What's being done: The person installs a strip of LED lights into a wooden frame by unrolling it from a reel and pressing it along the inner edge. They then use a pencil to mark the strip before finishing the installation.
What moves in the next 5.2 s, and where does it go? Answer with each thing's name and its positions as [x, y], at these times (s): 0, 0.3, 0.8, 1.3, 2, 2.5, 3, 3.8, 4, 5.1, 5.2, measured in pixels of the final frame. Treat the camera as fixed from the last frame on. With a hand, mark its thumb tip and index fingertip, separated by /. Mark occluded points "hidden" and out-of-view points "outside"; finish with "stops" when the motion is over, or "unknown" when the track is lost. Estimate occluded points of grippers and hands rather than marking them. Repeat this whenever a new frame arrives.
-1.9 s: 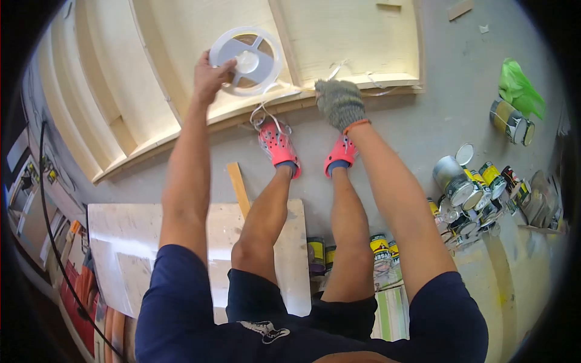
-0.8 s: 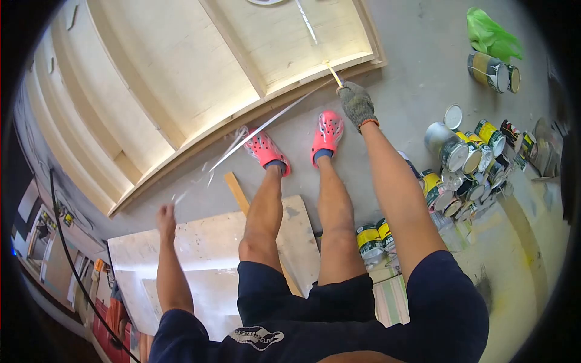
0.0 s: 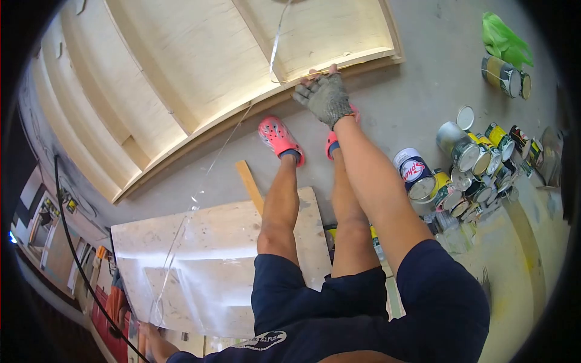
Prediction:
white plastic LED reel: outside outside outside outside outside [278, 4] [267, 37] hidden hidden hidden hidden
yellow LED strip: [320, 73] [336, 66] [312, 56] [296, 39] [319, 88] [257, 64] [254, 137] hidden [528, 300] [516, 290] [512, 309]
white adhesive backing ribbon: [195, 200] [243, 155] [234, 156] [241, 155] [226, 124] [178, 165] [129, 245] outside outside [290, 219] [285, 267]
left hand: [284, 132]/[275, 121] [229, 167]/[214, 154] [300, 85]/[280, 84] [300, 89]/[296, 93] [226, 145]/[220, 147] [138, 228]/[136, 232] [88, 285]/[90, 290] [460, 209]/[511, 161] [486, 238]/[496, 217] [468, 169]/[469, 139] [479, 204]/[475, 180]
right hand: [328, 66]/[309, 73] [300, 64]/[295, 69] [303, 36]/[304, 35] outside outside/[285, 2] [272, 13]/[270, 17] [293, 86]/[286, 81] unknown

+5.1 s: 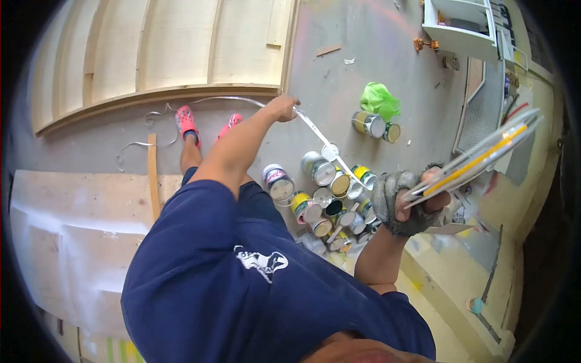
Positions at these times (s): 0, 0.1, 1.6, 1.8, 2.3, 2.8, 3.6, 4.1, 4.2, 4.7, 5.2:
white plastic LED reel: [474, 158] [468, 154] [263, 79] [255, 77] [230, 64] [198, 83] [177, 75] [118, 57] [109, 63] [45, 107] hidden
yellow LED strip: [331, 150] [331, 151] [261, 157] [258, 144] [221, 131] [215, 131] [201, 133] [225, 109] [205, 111] [110, 126] hidden
white adhesive backing ribbon: [204, 100] [200, 102] [200, 139] [199, 135] [104, 189] outside [200, 216] stops
left hand: [293, 115]/[295, 105] [293, 118]/[292, 112] [245, 134]/[248, 126] [236, 126]/[235, 128] [45, 237]/[48, 237] unknown
right hand: [447, 193]/[432, 166] [444, 192]/[428, 165] [266, 116]/[253, 123] [260, 113]/[253, 119] [244, 97]/[256, 92] [224, 99]/[230, 79] [195, 102]/[208, 82] [141, 74]/[156, 58] [131, 78]/[142, 58] [85, 111]/[101, 46] unknown

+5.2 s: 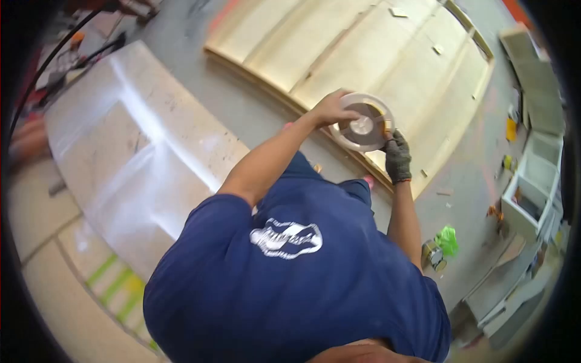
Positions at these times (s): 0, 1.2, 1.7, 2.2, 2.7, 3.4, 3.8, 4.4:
white plastic LED reel: [361, 123] [317, 82] [280, 60] [286, 58] [257, 44] [233, 52] [251, 36] [218, 41]
yellow LED strip: hidden [275, 121] [277, 116] [278, 111] hidden hidden hidden [207, 58]
left hand: [358, 117]/[356, 99] [266, 51]/[273, 49] [245, 24]/[259, 16] [225, 32]/[232, 31] [206, 21]/[217, 16] [185, 18]/[190, 18] [171, 18]/[183, 13] [179, 11]/[184, 13]
right hand: [387, 132]/[381, 127] [297, 79]/[305, 80] [248, 54]/[256, 49] [237, 53]/[249, 52] [210, 44]/[220, 41] [194, 37]/[213, 32] [194, 23]/[196, 25] [201, 70]/[217, 65]

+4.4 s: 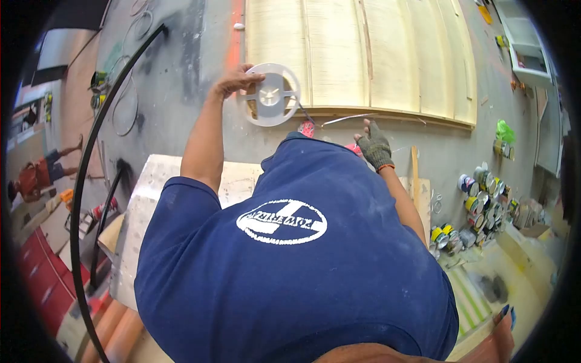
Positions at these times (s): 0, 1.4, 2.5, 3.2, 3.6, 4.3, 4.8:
white plastic LED reel: [269, 94] [266, 79] [266, 79] [266, 79] hidden hidden hidden
yellow LED strip: [340, 119] hidden hidden hidden [474, 115] [474, 115] [473, 124]
left hand: [266, 74]/[263, 76] [410, 104]/[403, 98] [447, 120]/[440, 119] [487, 130]/[485, 128] [472, 134]/[472, 130] stops
right hand: [357, 136]/[367, 121] [432, 214]/[426, 215] [493, 179]/[488, 178] [487, 135]/[486, 134] [474, 126]/[474, 124] stops

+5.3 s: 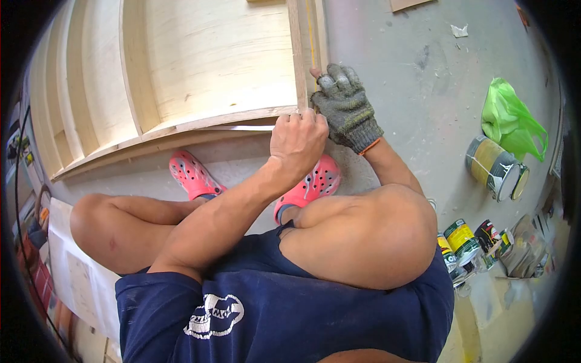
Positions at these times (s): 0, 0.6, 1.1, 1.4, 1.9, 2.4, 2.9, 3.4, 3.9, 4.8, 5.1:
yellow LED strip: [259, 128] [254, 130] [314, 129] [317, 121] [315, 124] [257, 160] [250, 155] [244, 157] [244, 156] [247, 156] [250, 154]
left hand: [312, 131]/[312, 126] [308, 138]/[308, 134] [313, 128]/[303, 133] [316, 125]/[307, 138] [313, 131]/[309, 132] [311, 127]/[307, 127] [303, 131]/[304, 122] [294, 139]/[300, 128] [313, 140]/[298, 129] [304, 145]/[314, 128] [311, 148]/[322, 133]
right hand: [322, 107]/[323, 99] [319, 114]/[322, 107] [317, 125]/[319, 116] [320, 126]/[323, 118] [326, 128]/[326, 114] [319, 126]/[322, 107] [326, 126]/[327, 116] [319, 120]/[315, 104] [323, 116]/[315, 103] [317, 112]/[314, 101] [317, 114]/[315, 101]

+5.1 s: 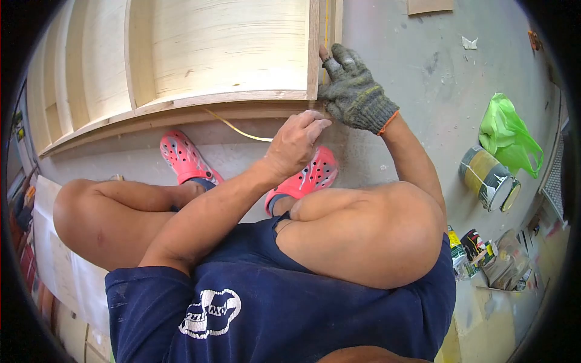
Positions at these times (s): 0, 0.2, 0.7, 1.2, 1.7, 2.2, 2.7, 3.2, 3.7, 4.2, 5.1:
yellow LED strip: [251, 137] [250, 137] [248, 125] [249, 125] [250, 125] [246, 124] [242, 129] [236, 133] [236, 125] [232, 128] [234, 132]
left hand: [316, 137]/[329, 123] [315, 130]/[326, 119] [317, 115]/[306, 115] [323, 119]/[319, 112] [316, 117]/[317, 108] [309, 118]/[310, 108] [306, 122]/[307, 115] [295, 123]/[300, 114] [294, 126]/[300, 117] [289, 126]/[295, 117] [307, 126]/[293, 113]
right hand: [325, 103]/[324, 89] [327, 102]/[325, 90] [324, 107]/[323, 95] [335, 106]/[330, 95] [330, 106]/[330, 91] [329, 106]/[330, 93] [326, 104]/[329, 93] [325, 102]/[328, 93] [324, 102]/[326, 92] [322, 97]/[322, 87] [323, 93]/[326, 78]

